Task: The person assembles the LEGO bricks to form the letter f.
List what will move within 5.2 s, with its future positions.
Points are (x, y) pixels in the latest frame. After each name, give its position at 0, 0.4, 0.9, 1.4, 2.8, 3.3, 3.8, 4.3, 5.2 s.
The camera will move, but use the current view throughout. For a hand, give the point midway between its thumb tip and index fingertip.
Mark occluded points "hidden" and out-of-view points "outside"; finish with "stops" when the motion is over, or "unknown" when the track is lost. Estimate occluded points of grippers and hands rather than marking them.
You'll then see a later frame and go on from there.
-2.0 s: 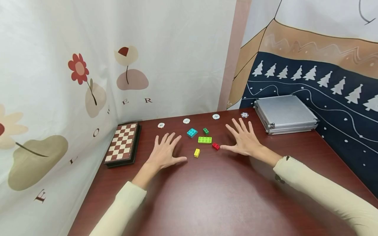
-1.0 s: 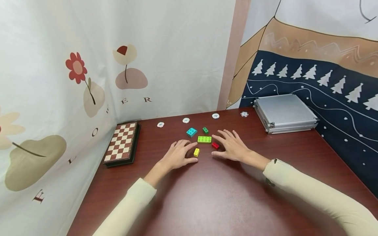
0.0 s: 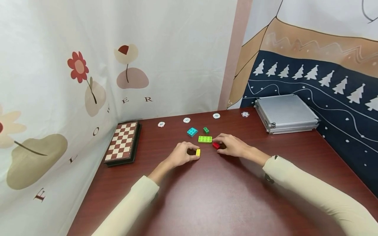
red LEGO brick: (216, 146) (216, 146) (215, 147) (209, 146) (199, 149) stops
right hand: (210, 147) (210, 146) (208, 149) (203, 148) (193, 152) (192, 152) (192, 153) (192, 153) (193, 149)

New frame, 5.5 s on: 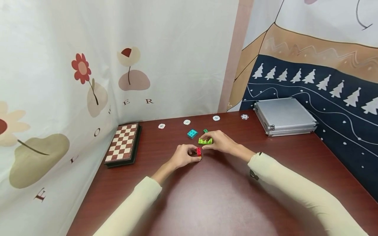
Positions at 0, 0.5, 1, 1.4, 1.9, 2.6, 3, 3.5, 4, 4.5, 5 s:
long lime green LEGO brick: (205, 141) (205, 141) (205, 140) (205, 141) (204, 141) (201, 147) (201, 149) stops
right hand: (196, 144) (200, 140) (199, 141) (198, 142) (198, 142) (195, 148) (194, 152) stops

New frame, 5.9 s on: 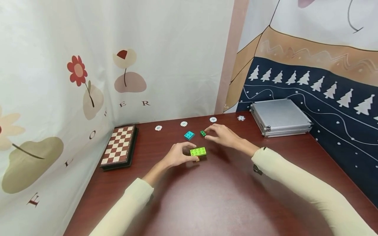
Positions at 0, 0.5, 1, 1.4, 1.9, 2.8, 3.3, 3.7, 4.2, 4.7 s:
small dark green LEGO brick: (203, 133) (203, 133) (203, 133) (204, 137) (206, 141) (207, 139) (203, 137) (198, 142) (196, 150) (195, 149)
right hand: (200, 135) (199, 133) (197, 134) (198, 137) (199, 143) (200, 141) (196, 140) (191, 145) (189, 152) (188, 152)

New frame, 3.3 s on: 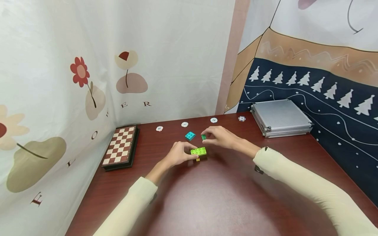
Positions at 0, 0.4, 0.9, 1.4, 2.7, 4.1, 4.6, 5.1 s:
small dark green LEGO brick: (204, 138) (198, 142) (197, 150) stops
right hand: (197, 140) (192, 145) (190, 152) (189, 153) (188, 152) (188, 153) (189, 145) (191, 135)

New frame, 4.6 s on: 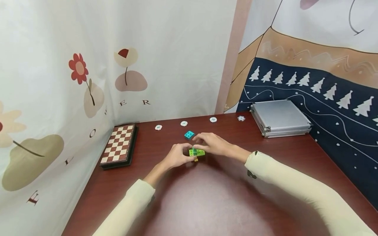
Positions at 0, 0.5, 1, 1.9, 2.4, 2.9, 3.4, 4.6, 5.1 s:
turquoise square LEGO brick: (189, 135) (189, 135) (189, 134) (195, 136) (198, 132) (198, 135) (197, 140) (198, 147) (199, 147)
right hand: (189, 145) (191, 134) (185, 133) (191, 136) (192, 133) (192, 136) (192, 142) (191, 147) (191, 148)

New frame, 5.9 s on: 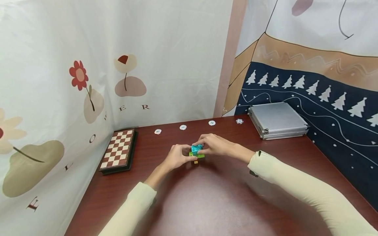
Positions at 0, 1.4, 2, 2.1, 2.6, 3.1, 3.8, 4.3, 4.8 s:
yellow LEGO brick: (196, 162) (196, 162) (196, 162) (196, 162) (196, 162) (196, 162) (196, 162) (199, 159) (200, 153)
long lime green LEGO brick: (197, 155) (197, 156) (196, 155) (197, 155) (197, 155) (197, 155) (195, 155) (199, 151) (199, 145)
turquoise square LEGO brick: (197, 149) (197, 149) (197, 149) (197, 149) (197, 149) (197, 149) (197, 149) (199, 143) (199, 138)
left hand: (191, 154) (190, 154) (191, 155) (191, 155) (191, 155) (191, 155) (191, 154) (191, 148) (191, 143)
right hand: (190, 151) (189, 151) (188, 151) (188, 151) (188, 151) (189, 152) (190, 151) (194, 144) (197, 142)

